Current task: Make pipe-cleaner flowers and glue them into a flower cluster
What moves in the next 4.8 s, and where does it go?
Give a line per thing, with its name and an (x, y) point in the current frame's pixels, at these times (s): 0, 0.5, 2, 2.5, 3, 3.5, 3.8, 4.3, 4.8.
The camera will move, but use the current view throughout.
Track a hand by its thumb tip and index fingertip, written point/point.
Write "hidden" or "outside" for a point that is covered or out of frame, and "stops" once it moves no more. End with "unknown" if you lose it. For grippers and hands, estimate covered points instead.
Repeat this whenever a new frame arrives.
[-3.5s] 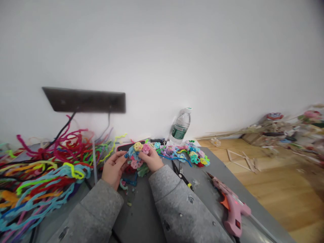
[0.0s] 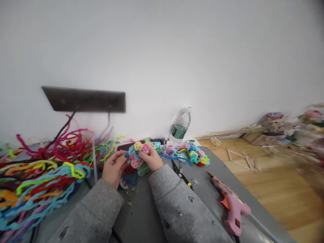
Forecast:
right hand: (135, 153)/(136, 148) (136, 153)/(137, 148) (136, 152)/(137, 148) (136, 152)/(136, 148) (136, 152)/(137, 148) (138, 150)/(136, 146) (135, 154)/(135, 146) (134, 154)/(135, 147) (142, 145)/(136, 149)

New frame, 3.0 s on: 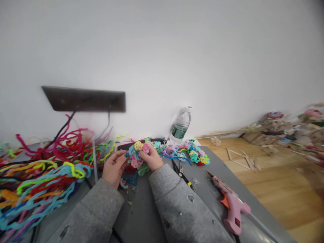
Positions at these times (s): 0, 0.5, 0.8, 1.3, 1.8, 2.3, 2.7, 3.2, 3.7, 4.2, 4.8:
multicolored pipe-cleaner flower cluster: (137, 157) (135, 155) (134, 155) (134, 155) (134, 159) (130, 168) (130, 169) (118, 160) (130, 158) (137, 168) (139, 170)
left hand: (128, 154)/(126, 152) (126, 153)/(123, 151) (125, 153)/(124, 150) (126, 153)/(124, 151) (123, 152)/(126, 150) (124, 152)/(127, 151) (128, 158)/(128, 154) (110, 147)/(107, 146) (119, 151)/(114, 149) (113, 148)/(116, 152) (133, 168)/(134, 163)
right hand: (136, 152)/(137, 147) (138, 150)/(136, 146) (136, 154)/(136, 146) (134, 154)/(135, 146) (142, 144)/(136, 149) (137, 147)/(129, 156) (137, 147)/(130, 154) (142, 144)/(134, 151) (141, 146)/(140, 146) (139, 147)/(137, 145) (141, 146)/(138, 148)

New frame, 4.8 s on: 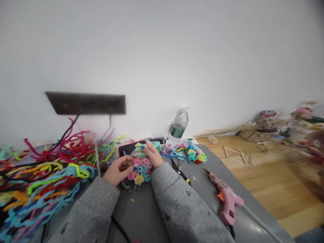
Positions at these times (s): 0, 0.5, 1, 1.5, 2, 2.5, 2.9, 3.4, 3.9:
multicolored pipe-cleaner flower cluster: (140, 169) (145, 172) (151, 182) stops
black and yellow pliers: (179, 172) (179, 172) (179, 172) (178, 185) (181, 187) (197, 194) (194, 208) (198, 210) (200, 212)
left hand: (135, 167)/(135, 162) (138, 168)/(135, 164) (139, 170)/(138, 173) (126, 181)/(125, 175) (123, 184)/(126, 184) (122, 175)/(121, 174) (127, 173)/(126, 170) (128, 181)/(132, 178) (129, 183)/(133, 184)
right hand: (142, 146)/(139, 148) (174, 144)/(165, 144) (177, 200)/(185, 184) (170, 209)/(183, 177) (177, 209)/(182, 179) (193, 204)/(197, 181) (187, 227)/(181, 202) (193, 230)/(191, 193) (194, 234)/(191, 192)

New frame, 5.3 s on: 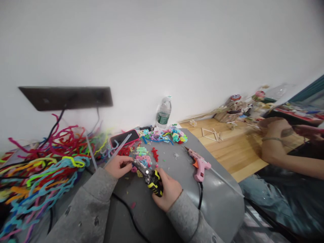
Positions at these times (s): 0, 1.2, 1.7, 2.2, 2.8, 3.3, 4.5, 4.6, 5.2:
black and yellow pliers: (150, 178) (151, 177) (152, 176) (150, 180) (161, 171) (166, 158) stops
pink hot glue gun: (200, 162) (200, 162) (200, 162) (200, 162) (200, 162) (200, 162) (207, 157) (201, 158) (169, 170)
left hand: (133, 166)/(134, 168) (133, 164)/(132, 171) (135, 164)/(137, 166) (129, 162)/(134, 161) (127, 157)/(129, 159) (124, 156)/(126, 157) stops
right hand: (157, 193)/(153, 173) (158, 190)/(154, 171) (158, 189)/(154, 172) (158, 192)/(152, 177) (160, 185)/(161, 165) (163, 164)/(165, 151) (201, 167)/(198, 165) (195, 170)/(191, 164) (166, 180)/(164, 183)

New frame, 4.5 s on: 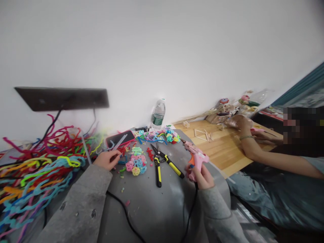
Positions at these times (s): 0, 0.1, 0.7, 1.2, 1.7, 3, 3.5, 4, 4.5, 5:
pink hot glue gun: (197, 155) (191, 156) (162, 167) (160, 167) (159, 167) (190, 157) stops
right hand: (191, 165)/(190, 163) (186, 167)/(183, 162) (159, 177)/(158, 181) (155, 177)/(154, 178) (156, 178)/(154, 178) (189, 159)/(189, 171) (171, 171)/(172, 173) (128, 192)/(124, 191) (141, 179)/(139, 177) (145, 161)/(148, 162)

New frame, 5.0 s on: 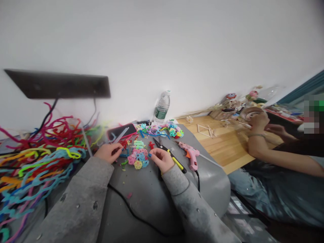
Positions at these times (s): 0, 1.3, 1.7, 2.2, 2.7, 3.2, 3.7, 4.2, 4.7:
left hand: (122, 149)/(123, 151) (121, 149)/(123, 151) (122, 149)/(122, 151) (124, 151)/(125, 152) (125, 152)/(126, 153) stops
right hand: (148, 155)/(150, 156) (144, 157)/(143, 159) (146, 155)/(144, 154) (144, 157)/(143, 159) (143, 156)/(143, 160) (143, 156)/(142, 159) (143, 156)/(141, 157) (146, 153)/(143, 153) (149, 152)/(146, 155)

